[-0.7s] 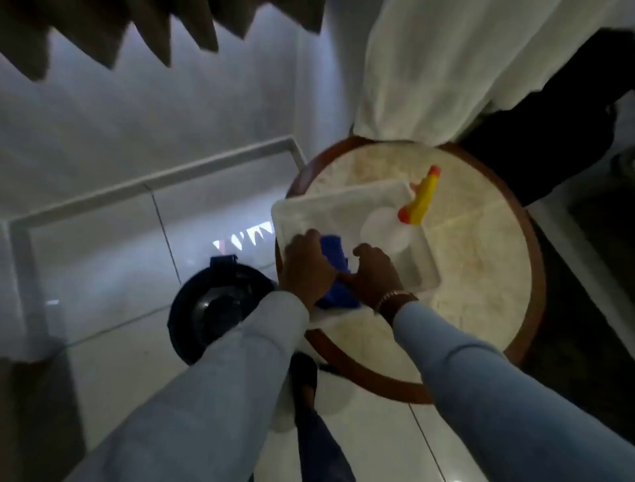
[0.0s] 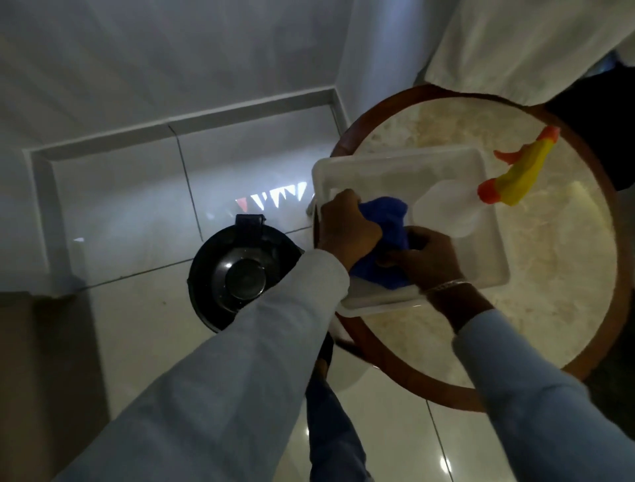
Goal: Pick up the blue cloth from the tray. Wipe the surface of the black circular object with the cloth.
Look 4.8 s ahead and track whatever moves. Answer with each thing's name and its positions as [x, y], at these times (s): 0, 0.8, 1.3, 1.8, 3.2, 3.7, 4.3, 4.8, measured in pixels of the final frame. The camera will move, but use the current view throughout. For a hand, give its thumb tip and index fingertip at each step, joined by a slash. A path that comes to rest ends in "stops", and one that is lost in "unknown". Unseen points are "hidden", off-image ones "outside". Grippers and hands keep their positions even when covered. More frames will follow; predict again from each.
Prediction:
blue cloth: [384, 241] [247, 246] [245, 257] [253, 277] [255, 284] [250, 276] [252, 268] [251, 294]
left hand: [371, 227]/[362, 205] [222, 308]/[189, 257] [227, 323]/[214, 258] stops
right hand: [376, 259]/[384, 240] [256, 258]/[257, 242] [238, 281]/[239, 252] [243, 290]/[249, 264] [249, 303]/[243, 282] [245, 292]/[240, 272] [240, 283]/[247, 260] [250, 322]/[242, 300]

